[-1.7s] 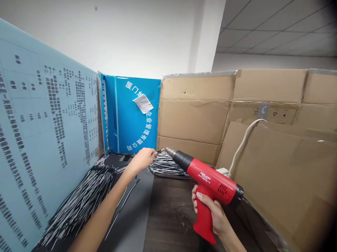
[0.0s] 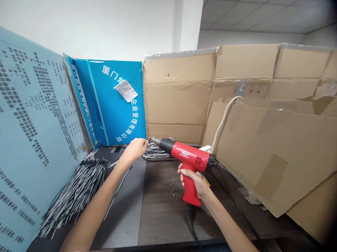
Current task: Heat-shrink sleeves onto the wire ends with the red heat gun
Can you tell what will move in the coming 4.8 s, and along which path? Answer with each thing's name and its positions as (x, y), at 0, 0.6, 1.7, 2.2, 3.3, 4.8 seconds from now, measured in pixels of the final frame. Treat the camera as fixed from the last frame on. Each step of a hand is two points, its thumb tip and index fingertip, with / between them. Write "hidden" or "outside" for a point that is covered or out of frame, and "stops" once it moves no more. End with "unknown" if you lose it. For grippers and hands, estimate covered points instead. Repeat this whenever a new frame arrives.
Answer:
red heat gun: (190, 163) (189, 162) (189, 162) (191, 162) (192, 161) (184, 174)
bundle of black and white sleeved wires: (136, 150) (136, 150) (139, 150) (146, 156) (146, 157) (150, 136)
left hand: (147, 142)/(146, 150) (148, 143)/(146, 150) (149, 141)/(148, 148) (153, 141)/(152, 143) (153, 144)/(150, 144) (160, 135)/(158, 138)
right hand: (182, 170)/(180, 168) (182, 169)/(180, 167) (181, 170)/(180, 169) (184, 169)/(182, 167) (184, 168)/(182, 166) (180, 181)/(177, 181)

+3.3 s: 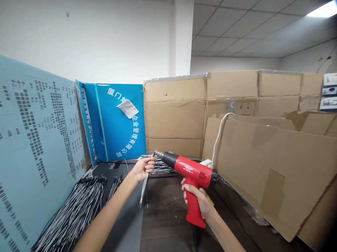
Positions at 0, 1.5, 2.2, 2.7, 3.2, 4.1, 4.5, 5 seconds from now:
red heat gun: (192, 177) (185, 192) (184, 189) (185, 191) (185, 191) (186, 190) (186, 190) (182, 190)
bundle of black and white sleeved wires: (147, 173) (151, 152) (157, 159) hidden hidden hidden hidden hidden
bundle of black and white sleeved wires: hidden hidden hidden hidden hidden hidden (72, 169) (133, 155)
left hand: (154, 159)/(150, 160) (160, 150)/(158, 153) (165, 155)/(167, 152) (107, 178)/(103, 177) (95, 187)/(93, 184) unknown
right hand: (186, 184)/(183, 183) (182, 200)/(179, 200) (181, 195)/(183, 199) (180, 195)/(193, 203) (181, 194)/(191, 204) (181, 195)/(192, 205) (183, 194)/(193, 207) (182, 177)/(185, 183)

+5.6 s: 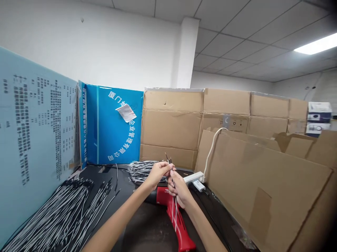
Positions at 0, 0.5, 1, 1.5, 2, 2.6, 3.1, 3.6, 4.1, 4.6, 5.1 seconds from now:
bundle of black and white sleeved wires: (173, 188) (172, 191) (174, 193) (175, 194) (176, 204) (171, 204) (175, 196) (173, 197) (171, 194) (171, 201) (171, 203)
left hand: (174, 164)/(175, 169) (166, 160)/(168, 161) (169, 162)/(171, 165) (164, 159)/(166, 160) (88, 165)/(90, 168) (134, 171)/(135, 172) (175, 170)/(175, 174) (170, 168)/(172, 170) (168, 166)/(169, 165) (99, 158)/(100, 159) unknown
right hand: (172, 170)/(169, 176) (170, 174)/(167, 181) (171, 174)/(167, 181) (175, 172)/(171, 176) (173, 176)/(170, 179) (166, 181)/(161, 182) (173, 175)/(170, 180) (169, 178)/(167, 184) (170, 178)/(167, 178) (169, 178)/(167, 178) (167, 180)/(164, 180)

